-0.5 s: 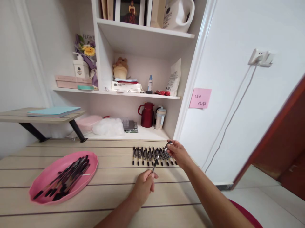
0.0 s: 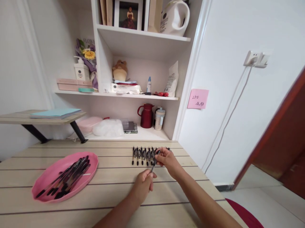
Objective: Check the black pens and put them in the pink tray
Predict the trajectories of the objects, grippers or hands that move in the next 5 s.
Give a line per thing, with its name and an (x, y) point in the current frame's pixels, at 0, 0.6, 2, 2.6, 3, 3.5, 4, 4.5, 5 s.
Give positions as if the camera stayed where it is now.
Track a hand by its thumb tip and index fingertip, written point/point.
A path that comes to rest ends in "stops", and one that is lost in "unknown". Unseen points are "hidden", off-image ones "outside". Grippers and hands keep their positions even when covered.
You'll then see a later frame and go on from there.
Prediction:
black pen: hidden hidden (158, 150) (143, 171) (146, 164) (152, 165) (154, 166) stops
left hand: (154, 174)/(155, 179) (152, 172)/(155, 175) (151, 163)/(151, 162) (144, 162)/(146, 167) (149, 165)/(150, 171) (154, 170)/(154, 176) (154, 173)/(155, 179) stops
right hand: (155, 156)/(156, 154) (153, 157)/(153, 155) (164, 158)/(166, 162) (174, 151)/(175, 152) (173, 155)/(174, 154) (171, 152)/(170, 152) (161, 152)/(162, 149) (159, 157)/(159, 152) (158, 158)/(159, 158)

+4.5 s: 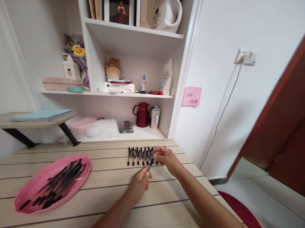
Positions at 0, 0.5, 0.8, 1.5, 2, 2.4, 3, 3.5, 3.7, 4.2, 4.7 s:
black pen cap: (166, 150) (166, 150) (166, 150) (166, 150) (166, 150) (166, 150) (166, 150) (166, 150) (166, 149) (163, 149) (160, 154)
right hand: (154, 157)/(155, 152) (153, 158)/(154, 158) (152, 158)/(154, 158) (151, 158)/(152, 158) (152, 158)/(154, 159) (151, 159)/(156, 161) (153, 158)/(152, 157) unknown

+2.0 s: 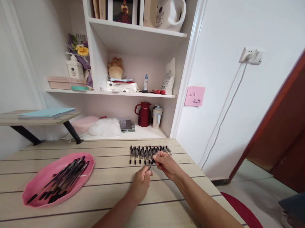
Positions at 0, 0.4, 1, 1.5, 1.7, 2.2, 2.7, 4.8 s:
black pen cap: (169, 149) (169, 149) (169, 149) (168, 149) (168, 149) (165, 148) (162, 153) hidden
left hand: (151, 171)/(152, 177) (151, 171)/(152, 178) (150, 171)/(152, 177) (151, 171)/(152, 176) (151, 171)/(152, 176) (152, 173)/(153, 179) (153, 174)/(154, 181) (105, 166)/(105, 168)

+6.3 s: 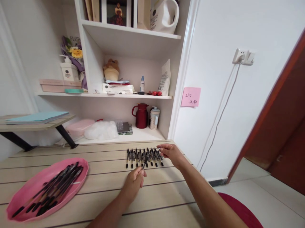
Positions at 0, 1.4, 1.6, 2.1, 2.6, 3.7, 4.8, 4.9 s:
right hand: (160, 149)/(157, 149) (152, 159)/(151, 158) (152, 159)/(150, 159) (149, 156)/(149, 158) (148, 156)/(148, 155) (149, 156)/(149, 156) (164, 152)/(163, 149) (162, 150)/(162, 150)

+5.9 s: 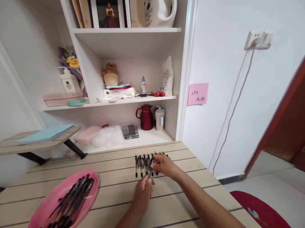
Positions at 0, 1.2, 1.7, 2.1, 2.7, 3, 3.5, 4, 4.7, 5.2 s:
black pen: (150, 173) (149, 169) (130, 162) (75, 190) hidden hidden hidden hidden hidden hidden
black pen: (170, 168) (170, 168) (170, 168) (170, 168) (169, 160) (149, 157) (148, 154) (153, 158) stops
left hand: (152, 178)/(154, 185) (151, 177)/(154, 177) (124, 172)/(127, 169) (76, 191)/(77, 196) (153, 166)/(154, 166) (151, 158)/(152, 161) (149, 163)/(151, 167) (153, 167)/(154, 172) (153, 167)/(153, 173) (155, 168)/(158, 172)
right hand: (151, 168)/(153, 167) (152, 160)/(148, 159) (162, 151)/(161, 152) (171, 150)/(171, 152) (171, 165)/(171, 164) (156, 168)/(158, 172) (174, 162)/(173, 160) (165, 150)/(166, 150) (159, 151)/(161, 150) (157, 152)/(158, 150)

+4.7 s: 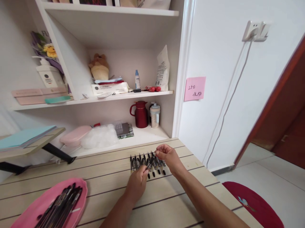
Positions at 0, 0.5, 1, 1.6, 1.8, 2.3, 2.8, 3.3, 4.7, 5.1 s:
black pen: (149, 165) (151, 165) (151, 165) (151, 164) (150, 164) (151, 164) (150, 166) (150, 166) (139, 155) hidden
black pen cap: (165, 158) (165, 158) (165, 158) (165, 158) (165, 158) (165, 158) (165, 158) (168, 153) (141, 147) hidden
left hand: (149, 171)/(150, 177) (151, 171)/(154, 175) (152, 171)/(155, 174) (152, 172)/(155, 174) (151, 171)/(154, 174) (152, 172)/(155, 174) (151, 171)/(154, 173) (151, 171)/(154, 174) (139, 163)/(141, 163) unknown
right hand: (156, 152)/(158, 150) (154, 154)/(154, 150) (153, 154)/(155, 157) (154, 155)/(156, 158) (154, 154)/(154, 156) (154, 155)/(156, 157) (161, 149)/(160, 150) (169, 156)/(167, 153) (161, 149)/(162, 153) (164, 170)/(164, 168)

